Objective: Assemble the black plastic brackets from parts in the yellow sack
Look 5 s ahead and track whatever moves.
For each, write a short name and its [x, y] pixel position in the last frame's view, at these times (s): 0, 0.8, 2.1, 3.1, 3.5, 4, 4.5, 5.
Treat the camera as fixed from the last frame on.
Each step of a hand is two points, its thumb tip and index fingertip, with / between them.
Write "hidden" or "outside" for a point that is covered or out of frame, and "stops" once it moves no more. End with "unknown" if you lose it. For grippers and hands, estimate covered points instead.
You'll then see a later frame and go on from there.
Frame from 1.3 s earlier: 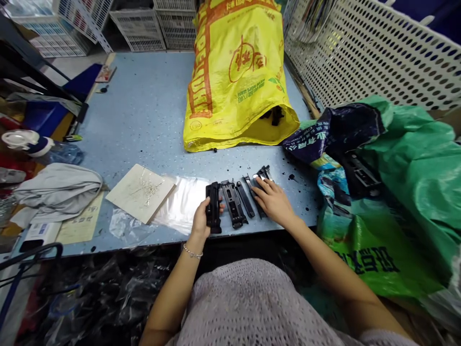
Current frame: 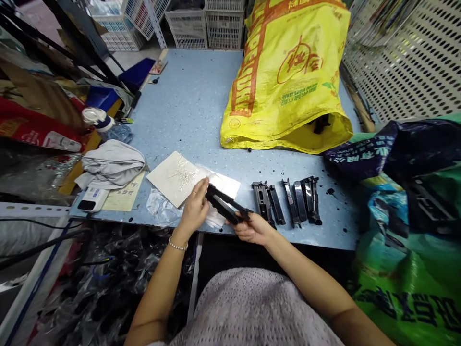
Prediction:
black plastic bracket: [262, 202] [260, 204] [222, 215] hidden hidden hidden hidden hidden
black plastic bracket: [276, 204] [276, 204] [276, 204] [266, 203] [247, 190] [237, 206] [223, 214] [188, 232]
clear plastic bag: hidden hidden hidden [216, 198] [218, 196] [216, 200] [207, 207] [188, 232]
left hand: [209, 202]/[213, 180] [134, 243]/[129, 247] [194, 203]/[199, 183] [209, 222]/[207, 228] [221, 192]/[219, 196] [206, 195]/[212, 178] [197, 224]/[192, 203] [202, 258]/[209, 243]
right hand: [236, 212]/[233, 224] [262, 194]/[248, 192] [236, 228]/[232, 227] [273, 212]/[275, 211] [248, 201]/[240, 202] [243, 215]/[240, 219] [232, 222]/[218, 218] [236, 237]/[223, 226]

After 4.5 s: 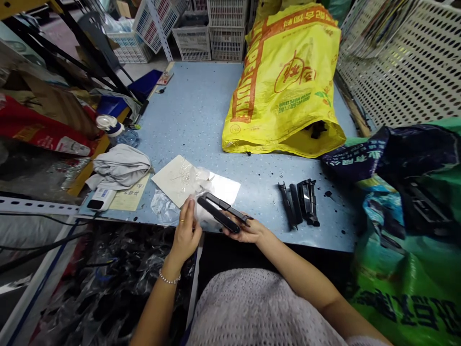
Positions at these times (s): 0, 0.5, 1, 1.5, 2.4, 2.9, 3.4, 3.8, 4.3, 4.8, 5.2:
black plastic bracket: [222, 212] [193, 232] hidden hidden hidden hidden hidden hidden hidden hidden hidden
black plastic bracket: [290, 204] [290, 204] [274, 205] [230, 185] [225, 198] [172, 256] hidden hidden hidden hidden hidden
black plastic bracket: [308, 202] [308, 202] [308, 202] [308, 202] [308, 202] [310, 205] [254, 189] [233, 187] [232, 199] [162, 254] hidden
clear plastic bag: [207, 207] [189, 230] hidden hidden hidden hidden hidden hidden hidden hidden hidden
clear plastic bag: hidden [219, 196] [219, 196] [220, 201] [222, 196] [171, 255] hidden hidden hidden hidden hidden
clear plastic bag: hidden hidden hidden hidden hidden [218, 195] [218, 195] [217, 197] [230, 199] [169, 250] hidden
left hand: [198, 222]/[193, 202] [201, 255]/[209, 241] [223, 211]/[224, 212] [217, 197]/[216, 197] [227, 221]/[236, 204] [164, 274]/[170, 273] [228, 203]/[230, 203] [217, 200]/[221, 200] [226, 222]/[237, 209] [168, 256]/[174, 237] [153, 264]/[149, 261]
right hand: [230, 220]/[218, 217] [234, 235]/[222, 224] [280, 198]/[272, 194] [234, 201]/[226, 199] [226, 218]/[228, 207] [312, 191]/[294, 186] [258, 198]/[253, 199] [233, 197]/[229, 200] [239, 210]/[236, 204] [214, 247]/[204, 237] [226, 219]/[225, 216]

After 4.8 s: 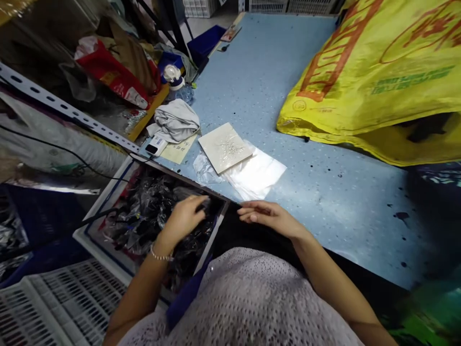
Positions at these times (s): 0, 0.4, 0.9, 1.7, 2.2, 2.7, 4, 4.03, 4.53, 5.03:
yellow woven sack: [385, 82] [385, 82] [385, 82] [385, 82] [385, 82] [419, 14] [446, 27] [451, 25] [443, 32] [443, 32]
left hand: [202, 209]/[209, 197] [182, 213]/[179, 209] [192, 206]/[183, 199] [179, 214]/[176, 210] [281, 153]/[274, 125] [312, 50]/[310, 56] [302, 101]/[303, 82] [306, 103]/[309, 87] [331, 112]/[336, 104] [347, 167]/[338, 155]
right hand: [251, 217]/[241, 205] [263, 198]/[261, 195] [264, 199]/[262, 196] [264, 201]/[261, 198] outside [414, 60]/[400, 69] [349, 153]/[339, 152] [345, 156]/[336, 155] outside [351, 168]/[345, 163]

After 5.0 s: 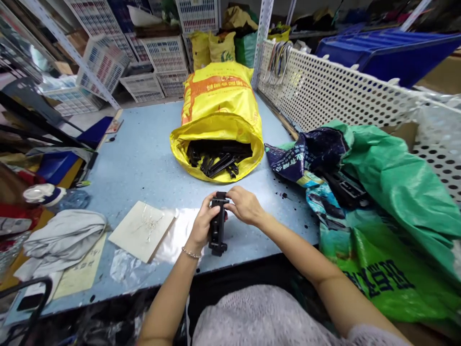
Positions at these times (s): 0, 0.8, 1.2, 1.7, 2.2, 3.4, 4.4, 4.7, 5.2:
black plastic bracket: [218, 223] [214, 206] [231, 222] stops
black plastic bracket: hidden hidden [210, 166] [210, 215] [205, 211] [230, 228] stops
black plastic bracket: hidden hidden hidden hidden hidden [208, 204] [208, 213] [213, 213] [211, 216]
left hand: [220, 205]/[218, 194] [221, 218]/[213, 199] [233, 209]/[221, 196] [211, 198]/[217, 200] [203, 198]/[210, 199] [203, 192]/[204, 188] [216, 202]/[207, 191] [220, 215]/[208, 191] [215, 209]/[202, 191]
right hand: [224, 203]/[224, 197] [221, 212]/[223, 220] [219, 169]/[214, 162] [211, 201]/[214, 196] [217, 211]/[222, 216] [216, 225]/[222, 226] [227, 213]/[216, 205] [217, 201]/[216, 191] [223, 200]/[223, 209]

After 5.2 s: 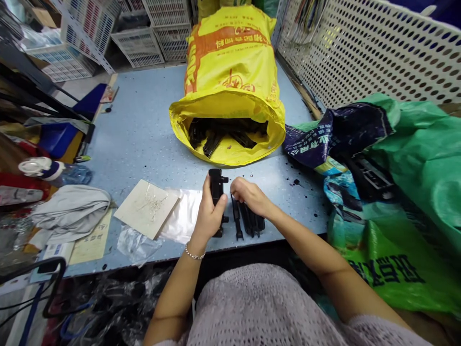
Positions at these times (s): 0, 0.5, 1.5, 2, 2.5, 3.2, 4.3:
black plastic bracket: [217, 200] [241, 219] stops
black plastic bracket: hidden [202, 203] [226, 223] stops
black plastic bracket: hidden hidden [224, 180] [215, 191] [208, 213] [228, 205] [199, 235]
clear plastic bag: hidden hidden [184, 216] [184, 216] [184, 216] [187, 215] [167, 227]
left hand: [223, 194]/[209, 173] [207, 196]/[198, 190] [225, 189]/[218, 174] [216, 196]/[207, 178] [212, 209]/[212, 203] [201, 218]/[202, 219] [162, 241]/[151, 223]
right hand: [233, 186]/[231, 194] [233, 171]/[232, 176] [229, 171]/[223, 173] [225, 177]/[226, 193] [241, 215]/[240, 211] [238, 211]/[235, 201] [210, 241]/[209, 255]

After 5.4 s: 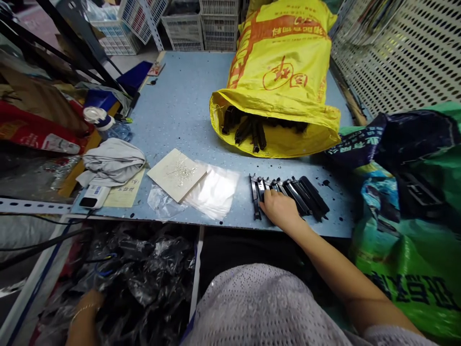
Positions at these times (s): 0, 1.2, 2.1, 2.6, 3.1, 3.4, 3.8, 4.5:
black plastic bracket: [297, 197] [297, 197] [297, 197] [297, 197] [297, 197] [297, 197] [297, 197] [264, 187]
black plastic bracket: [277, 189] [277, 189] [273, 201] [249, 180] [242, 183] [230, 197] [146, 253] hidden
black plastic bracket: [258, 196] [237, 203] [133, 275] hidden hidden hidden hidden hidden
clear plastic bag: [216, 192] [219, 188] [133, 275] hidden hidden hidden hidden hidden
clear plastic bag: hidden hidden [216, 193] [218, 191] [219, 191] [224, 194] [145, 254] hidden
right hand: [263, 203]/[269, 199] [242, 210]/[238, 210] [279, 209]/[284, 209] [251, 192]/[245, 191] [245, 197]/[242, 199] [235, 209]/[234, 212] [250, 218]/[242, 210] [270, 198]/[265, 193]

